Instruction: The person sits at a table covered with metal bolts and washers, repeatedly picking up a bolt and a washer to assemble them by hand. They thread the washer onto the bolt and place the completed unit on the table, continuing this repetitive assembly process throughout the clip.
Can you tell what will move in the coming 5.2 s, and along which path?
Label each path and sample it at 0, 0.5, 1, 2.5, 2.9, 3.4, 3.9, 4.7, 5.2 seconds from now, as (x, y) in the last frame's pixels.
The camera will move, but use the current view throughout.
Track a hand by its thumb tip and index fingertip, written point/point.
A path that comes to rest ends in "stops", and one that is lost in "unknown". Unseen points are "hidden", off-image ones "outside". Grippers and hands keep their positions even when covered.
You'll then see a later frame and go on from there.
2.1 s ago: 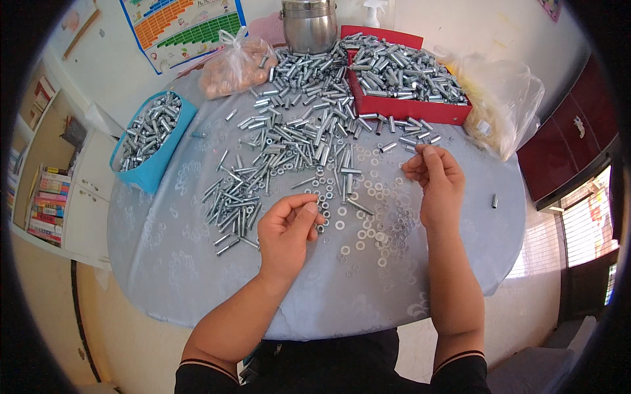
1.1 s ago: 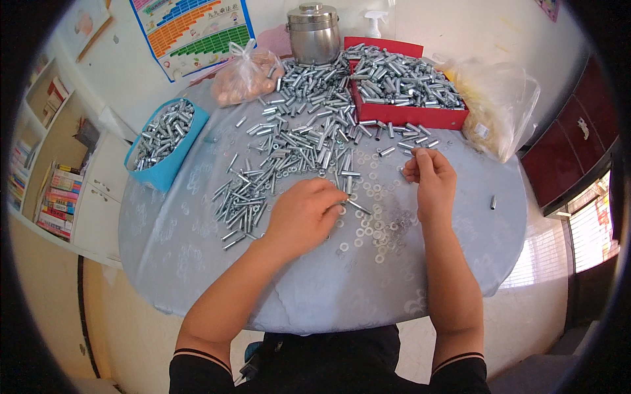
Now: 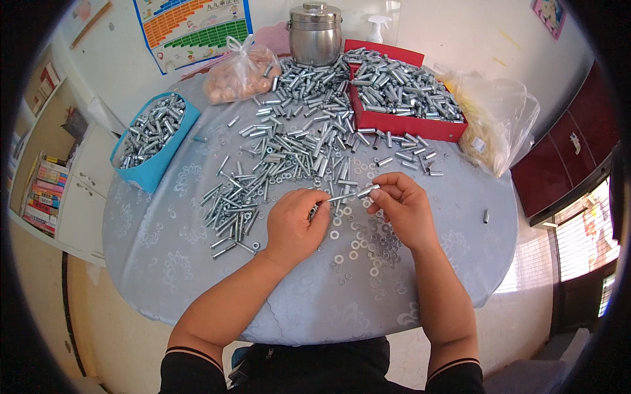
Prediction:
steel anchor sleeve: (368, 190) (358, 194) (344, 203) (340, 205) stops
right hand: (374, 194)/(375, 185) (365, 196)/(364, 191) (360, 205)/(355, 199) (355, 212)/(352, 199) (361, 205)/(357, 189) (358, 210)/(357, 198) (364, 207)/(364, 197) (373, 227)/(371, 219) (360, 208)/(363, 204)

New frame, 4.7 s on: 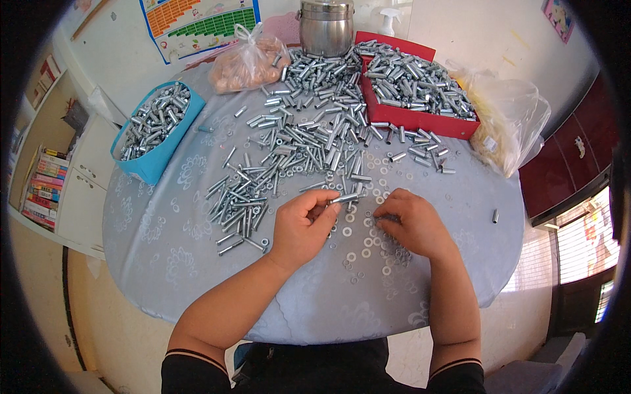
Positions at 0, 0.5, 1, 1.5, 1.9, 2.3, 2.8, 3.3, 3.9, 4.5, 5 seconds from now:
steel bolt: (343, 199) (346, 201) (349, 204) (348, 203) (350, 203) (350, 203) (350, 204) (317, 174) (327, 180) (345, 197) (353, 205)
steel anchor sleeve: (345, 198) (347, 201) (351, 203) (350, 202) (351, 203) (351, 202) (352, 203) (318, 173) (328, 178) (345, 197) (353, 205)
left hand: (335, 209)/(335, 198) (338, 211)/(338, 199) (341, 215)/(341, 203) (341, 213)/(342, 202) (340, 213)/(341, 201) (340, 213)/(341, 201) (340, 213)/(343, 199) (308, 181)/(312, 169) (316, 189)/(320, 176) (332, 205)/(337, 191) (338, 213)/(344, 201)
right hand: (385, 224)/(383, 216) (373, 204)/(376, 200) (370, 205)/(370, 196) (377, 215)/(372, 205) (378, 204)/(381, 198) (373, 206)/(374, 201) (371, 206)/(369, 196) (356, 225)/(344, 215) (347, 226)/(343, 217) (368, 202)/(366, 189) (372, 195)/(371, 211)

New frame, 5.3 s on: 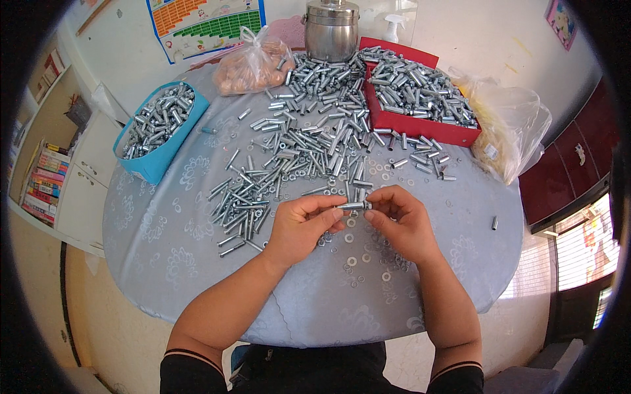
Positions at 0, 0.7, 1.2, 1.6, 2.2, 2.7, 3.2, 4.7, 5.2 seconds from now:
left hand: (338, 213)/(344, 200) (340, 216)/(345, 203) (340, 217)/(345, 203) (339, 216)/(344, 203) (339, 215)/(344, 204) (341, 220)/(345, 203) (324, 201)/(321, 178) (306, 233)/(300, 224) (325, 188)/(324, 175)
right hand: (375, 201)/(371, 208) (370, 213)/(372, 205) (368, 213)/(370, 214) (366, 218)/(368, 213) (368, 213)/(368, 212) (369, 208)/(366, 207) (431, 154)/(421, 135) (362, 208)/(362, 196) (370, 200)/(368, 185)

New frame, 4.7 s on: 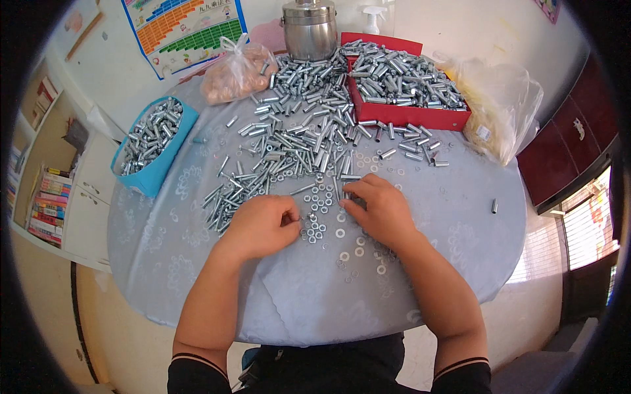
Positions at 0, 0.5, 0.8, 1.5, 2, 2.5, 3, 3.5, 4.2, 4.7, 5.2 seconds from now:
steel bolt: hidden (311, 180) (324, 186) (340, 196) stops
left hand: (297, 232)/(291, 224) (311, 185)/(310, 173) (313, 187)/(312, 177) (331, 205)/(335, 191) stops
right hand: (351, 203)/(351, 191) (358, 194)/(355, 179) (364, 191)/(359, 182) (360, 199)/(359, 185) (383, 194)/(384, 187) (375, 206)/(377, 197) (358, 202)/(362, 196) (357, 203)/(362, 195) (368, 212)/(367, 202) (371, 206)/(372, 201) (361, 201)/(364, 194)

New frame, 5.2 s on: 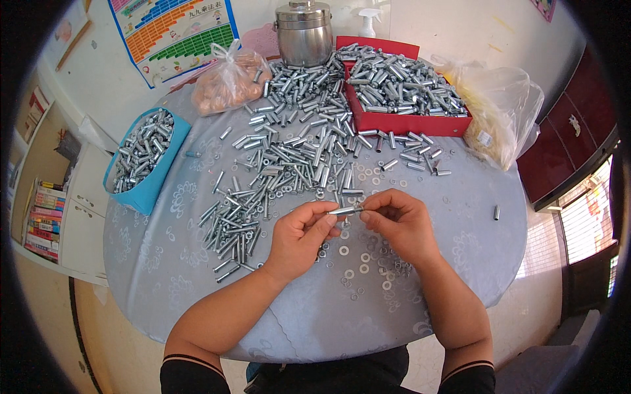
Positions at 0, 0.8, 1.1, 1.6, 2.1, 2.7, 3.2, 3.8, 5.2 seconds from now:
steel bolt: (342, 211) (338, 209) (335, 205) (336, 206) (337, 206) (337, 206) (332, 200) (306, 189) (338, 209)
steel anchor sleeve: (343, 211) (339, 209) (336, 205) (337, 206) (338, 206) (338, 206) (333, 200) (307, 188) (338, 209)
steel anchor sleeve: (389, 164) (389, 164) (387, 164) (380, 189) (373, 193) (367, 198) (385, 192) stops
left hand: (331, 219)/(337, 207) (329, 219)/(334, 206) (325, 215)/(329, 202) (326, 215)/(330, 202) (326, 216)/(330, 202) (327, 215)/(331, 201) (320, 210)/(325, 200) (297, 202)/(301, 189) (327, 218)/(332, 205)
right hand: (365, 216)/(367, 209) (388, 191)/(386, 183) (399, 183)/(398, 164) (386, 193)/(381, 180) (388, 192)/(377, 186) (382, 200)/(374, 191) (391, 194)/(391, 184) (345, 227)/(334, 216) (361, 216)/(362, 211)

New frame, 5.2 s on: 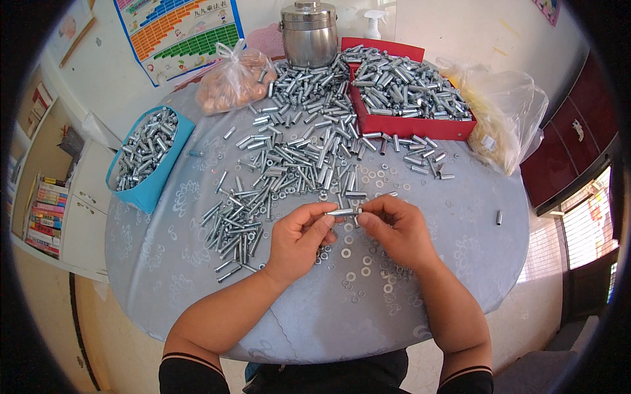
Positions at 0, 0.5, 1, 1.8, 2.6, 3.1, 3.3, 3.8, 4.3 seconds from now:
steel bolt: (341, 212) (343, 213) (343, 214) (347, 221) (359, 253) hidden hidden hidden hidden
steel anchor sleeve: (341, 212) (343, 213) (343, 214) (348, 221) (359, 253) hidden hidden hidden hidden
left hand: (329, 220)/(334, 207) (330, 220)/(336, 208) (330, 221)/(336, 208) (334, 227)/(340, 215) (330, 220)/(330, 197) (331, 220)/(333, 199) (330, 220)/(333, 200) (315, 212)/(319, 200) (355, 249)/(358, 225)
right hand: (364, 218)/(364, 214) (366, 213)/(366, 215) (362, 219)/(364, 218) (363, 220)/(363, 212) (371, 242)/(373, 240) (408, 183)/(393, 166) (402, 186)/(388, 181) (416, 179)/(405, 179) (432, 172)/(420, 173)

